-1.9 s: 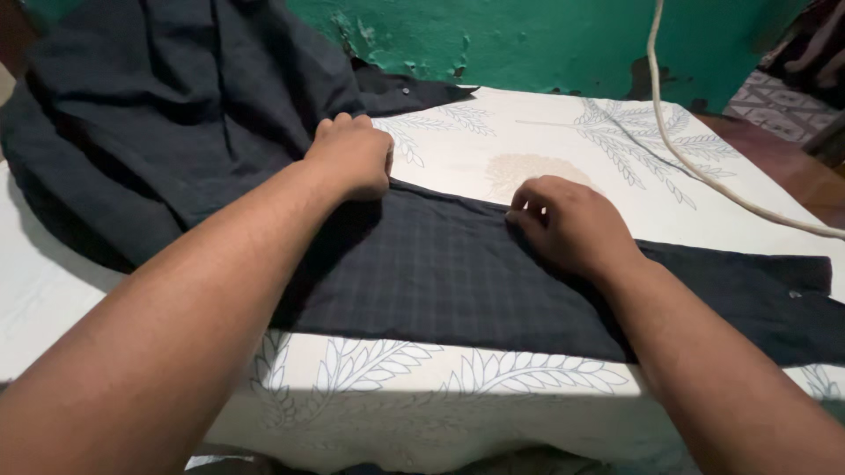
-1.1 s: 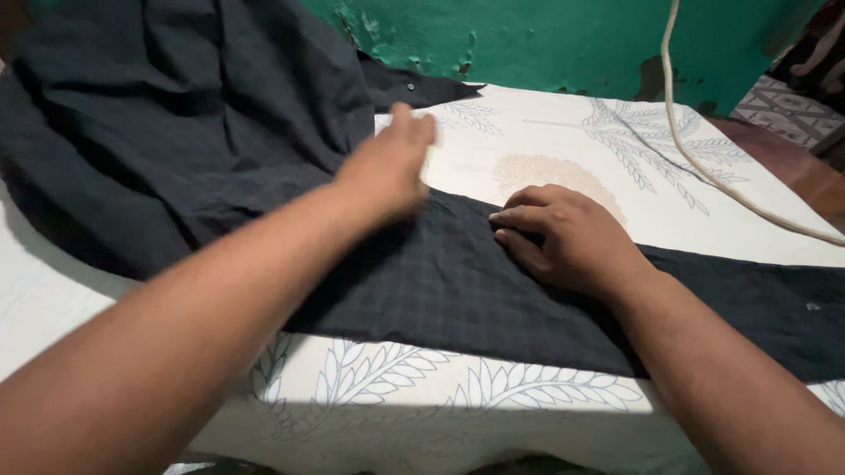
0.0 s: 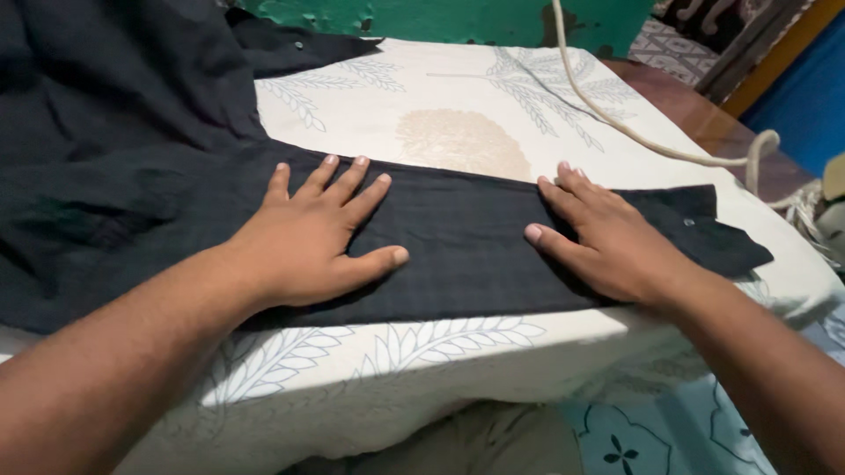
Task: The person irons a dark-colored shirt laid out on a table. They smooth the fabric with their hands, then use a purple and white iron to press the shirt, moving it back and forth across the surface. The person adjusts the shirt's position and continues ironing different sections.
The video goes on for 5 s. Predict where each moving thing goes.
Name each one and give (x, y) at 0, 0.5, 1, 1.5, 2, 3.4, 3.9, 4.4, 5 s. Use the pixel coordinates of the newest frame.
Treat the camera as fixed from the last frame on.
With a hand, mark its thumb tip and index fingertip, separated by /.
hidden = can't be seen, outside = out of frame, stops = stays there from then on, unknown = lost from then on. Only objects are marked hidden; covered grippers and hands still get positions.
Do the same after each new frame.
dark checked shirt: (211, 165) (188, 147) (172, 169) (165, 178) (144, 177) (138, 167) (174, 172) (225, 175) (225, 175)
left hand: (392, 260)/(386, 181) (328, 260)/(316, 177) (318, 324)/(334, 241) (372, 405)/(413, 355) (424, 236)/(408, 184) (181, 317)/(193, 241) (321, 370)/(356, 301) (274, 370)/(223, 305) (430, 320)/(389, 254)
right hand: (533, 234)/(544, 177) (614, 233)/(611, 185) (482, 299)/(478, 213) (478, 357)/(437, 323) (422, 255)/(411, 194) (481, 366)/(465, 282) (506, 310)/(497, 281) (648, 265)/(632, 254) outside

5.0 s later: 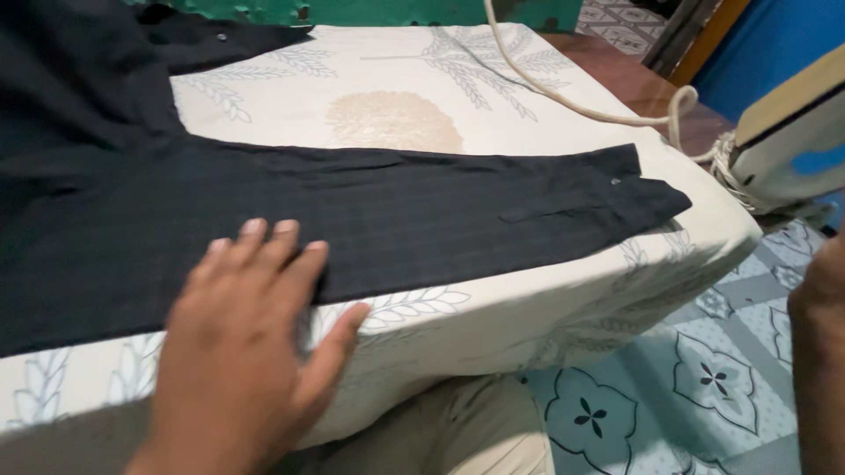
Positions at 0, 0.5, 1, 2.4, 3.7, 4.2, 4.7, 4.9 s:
purple and white iron: (795, 139) (795, 139) outside (438, 222) (348, 237) (336, 194) (321, 213) (324, 186)
left hand: (351, 312)/(308, 248) (736, 311)/(705, 222) outside/(814, 171) (264, 262)/(201, 189) (182, 280)/(126, 196) (171, 283)/(115, 200) (169, 288)/(107, 201) (161, 293)/(103, 205)
right hand: (839, 173)/(818, 165) outside outside/(844, 110) (442, 226)/(476, 157) (357, 235)/(435, 191) (301, 158)/(398, 138) (297, 200)/(383, 163) (293, 164)/(386, 139)

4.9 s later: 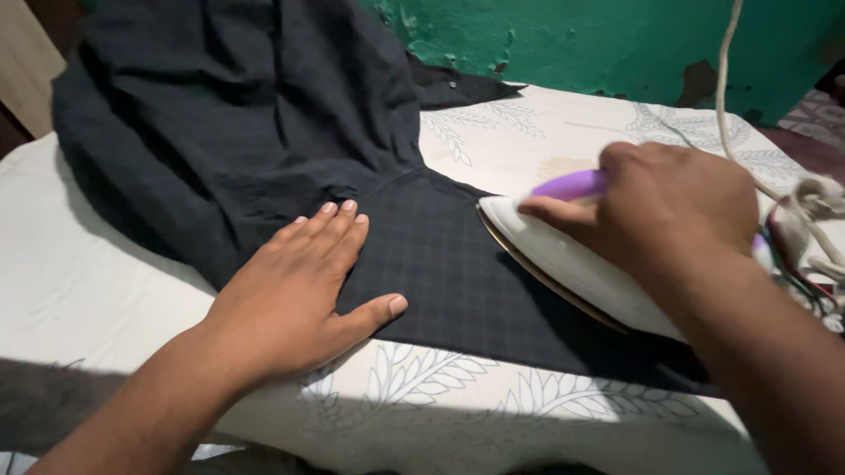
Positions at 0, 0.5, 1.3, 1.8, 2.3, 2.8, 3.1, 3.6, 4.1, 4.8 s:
purple and white iron: (601, 253) (570, 252) (507, 217) (620, 271) (594, 271) (531, 226) (587, 314) (532, 232) (515, 245) (502, 248)
left hand: (394, 304)/(360, 214) (350, 317)/(317, 244) (283, 300)/(271, 273) (270, 312)/(276, 269) (268, 313)/(274, 271) (265, 308)/(271, 271) (264, 314)/(271, 276) (272, 307)/(286, 265) (246, 306)/(281, 271) (256, 314)/(253, 309)
right hand: (531, 215)/(623, 209) (500, 223)/(597, 209) (421, 181)/(517, 157) (561, 230)/(659, 243) (518, 229)/(618, 227) (452, 190)/(544, 170) (516, 281)/(607, 256) (461, 194)/(545, 171) (458, 171)/(524, 177) (439, 181)/(512, 179)

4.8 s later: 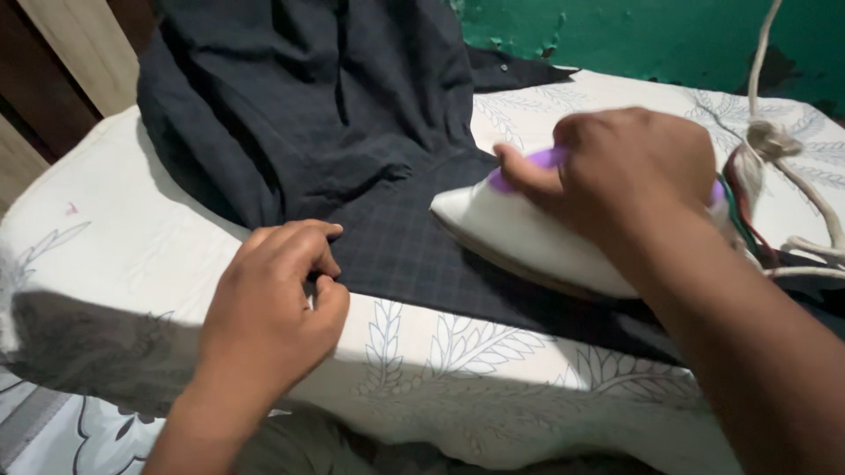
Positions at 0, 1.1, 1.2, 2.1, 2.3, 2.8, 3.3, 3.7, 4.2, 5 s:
purple and white iron: (554, 231) (520, 258) (526, 270) (543, 215) (520, 218) (572, 240) (484, 287) (516, 219) (526, 215) (646, 286)
left hand: (324, 279)/(321, 274) (323, 278)/(311, 284) (319, 281)/(309, 286) (314, 270)/(303, 280) (303, 262)/(299, 240) (284, 257)/(286, 216) (283, 262)/(280, 208) (322, 259)/(320, 240) (305, 256)/(305, 204) (323, 269)/(329, 243)
right hand: (497, 162)/(567, 164) (463, 190)/(536, 202) (467, 207)/(544, 208) (479, 147)/(554, 152) (453, 149)/(528, 159) (504, 180)/(595, 195) (404, 247)/(499, 227) (442, 152)/(524, 156) (451, 152)/(542, 155) (588, 224)/(659, 217)

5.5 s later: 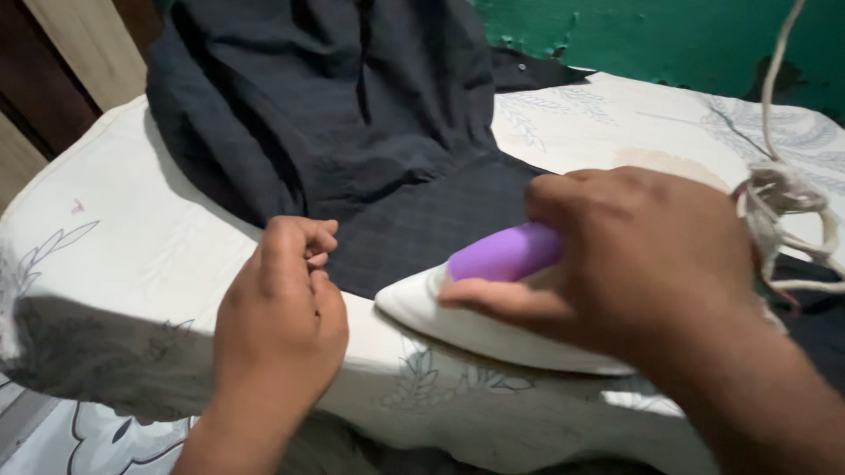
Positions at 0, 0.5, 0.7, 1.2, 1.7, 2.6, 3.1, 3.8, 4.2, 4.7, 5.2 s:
purple and white iron: (541, 310) (514, 273) (521, 284) (586, 313) (570, 217) (515, 250) (533, 225) (523, 235) (579, 219) (606, 310) (702, 308)
left hand: (315, 268)/(314, 237) (316, 266)/(317, 228) (318, 267)/(315, 228) (338, 275)/(343, 230) (329, 274)/(321, 228) (338, 283)/(353, 253) (335, 285)/(353, 255) (321, 281)/(324, 246) (361, 274)/(344, 245) (358, 286)/(363, 265) (384, 280)/(363, 279)
right hand: (462, 303)/(558, 256) (443, 243)/(533, 222) (448, 255)/(542, 234) (525, 291)/(608, 264) (487, 159)/(573, 155) (440, 203)/(520, 191) (446, 174)/(528, 166) (443, 189)/(528, 177) (507, 163)/(589, 157) (532, 265)/(611, 230) (640, 261)/(723, 244)

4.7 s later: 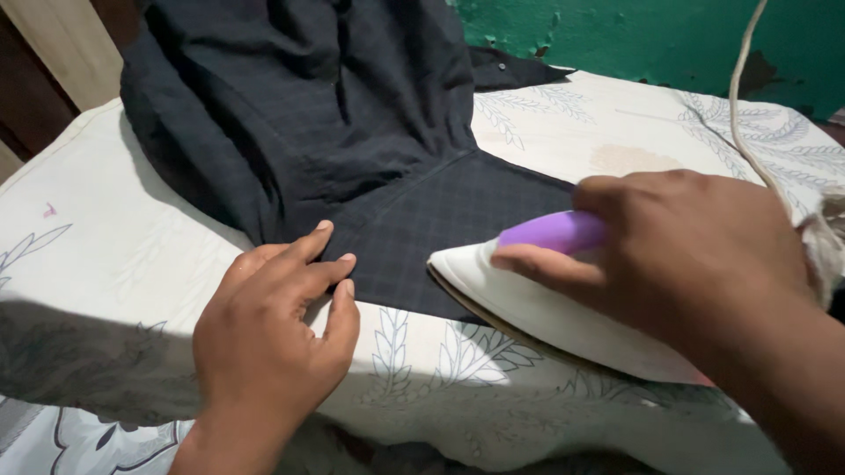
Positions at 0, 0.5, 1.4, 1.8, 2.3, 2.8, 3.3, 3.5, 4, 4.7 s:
purple and white iron: (588, 303) (682, 298) (706, 268) (602, 216) (594, 206) (646, 305) (600, 240) (590, 295) (566, 229) (536, 222)
left hand: (342, 286)/(346, 265) (368, 280)/(347, 280) (508, 253)/(487, 188) (506, 252)/(472, 178) (465, 187)/(443, 136) (473, 257)/(457, 192) (377, 292)/(376, 228) (347, 273)/(359, 258) (337, 283)/(330, 267) (322, 281)/(314, 288)
right hand: (514, 260)/(592, 224) (621, 254)/(701, 235) (655, 216)/(750, 239) (537, 161)/(625, 159) (524, 157)/(610, 147) (592, 314)/(649, 243) (535, 204)/(613, 191) (537, 288)/(620, 238) (505, 201)/(584, 183) (463, 188)/(548, 172)

